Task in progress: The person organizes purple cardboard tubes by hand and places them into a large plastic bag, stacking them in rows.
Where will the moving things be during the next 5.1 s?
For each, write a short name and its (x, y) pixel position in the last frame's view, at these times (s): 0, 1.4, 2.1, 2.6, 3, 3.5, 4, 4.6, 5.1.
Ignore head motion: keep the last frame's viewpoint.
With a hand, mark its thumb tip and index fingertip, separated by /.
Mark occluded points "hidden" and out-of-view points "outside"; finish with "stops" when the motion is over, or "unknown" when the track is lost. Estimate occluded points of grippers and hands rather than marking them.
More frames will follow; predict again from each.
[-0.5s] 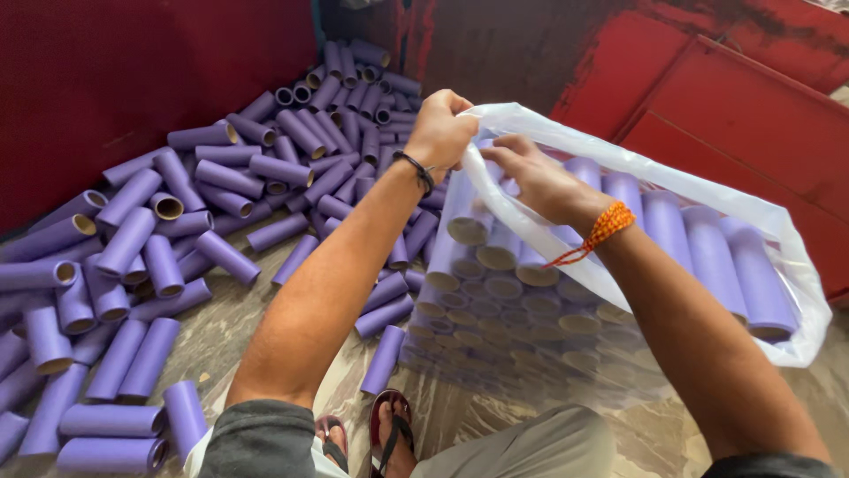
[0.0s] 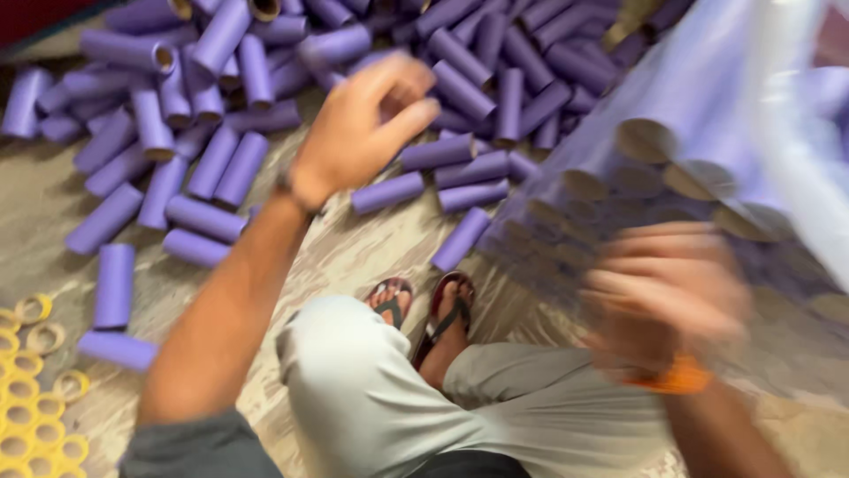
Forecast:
bunch of purple cardboard tubes: hidden (197, 242) (100, 349) (165, 313) (163, 245) (157, 271) (155, 185) (259, 298) (297, 268)
bunch of purple cardboard tubes: hidden (374, 197) (297, 202) (283, 168) (262, 160) (303, 43) (285, 46) (361, 235) (405, 254)
left hand: (423, 122)/(416, 101) (202, 278)/(201, 278) (115, 373)/(112, 361) (120, 334)/(113, 324) (126, 261)/(124, 253) (111, 286)/(101, 277) (106, 211)/(107, 201) (260, 303)/(274, 291) (305, 269)/(314, 266)
right hand: (550, 259)/(551, 236) (387, 191)/(393, 181) (296, 198)/(290, 199) (268, 147)/(265, 149) (265, 123)/(259, 131) (284, 86)/(305, 64) (290, 65)/(314, 50) (359, 254)/(338, 233) (394, 273)/(379, 262)

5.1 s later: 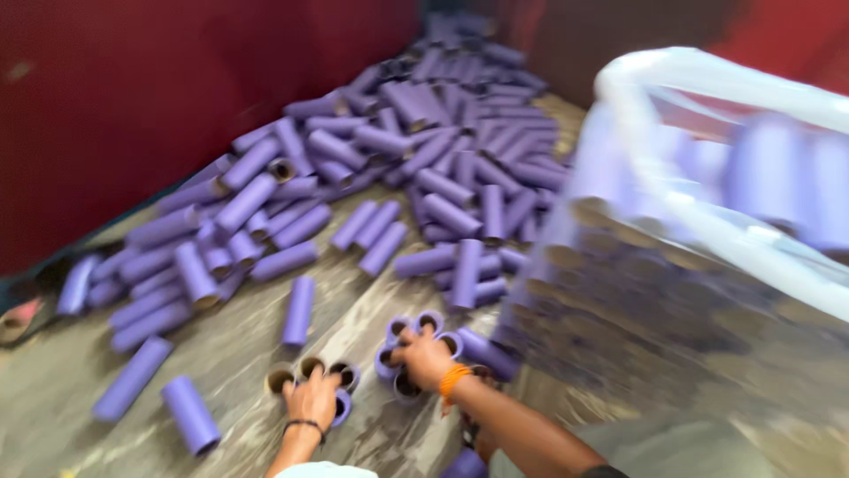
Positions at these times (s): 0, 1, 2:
bunch of purple cardboard tubes: (316, 389) (767, 143) (688, 144)
bunch of purple cardboard tubes: (418, 353) outside outside
large clear plastic bag of purple tubes: (690, 252) (690, 252) (720, 287)
left hand: (325, 386)/(333, 382) (810, 249)/(822, 186) (667, 57)/(638, 82)
right hand: (411, 371)/(395, 363) outside outside

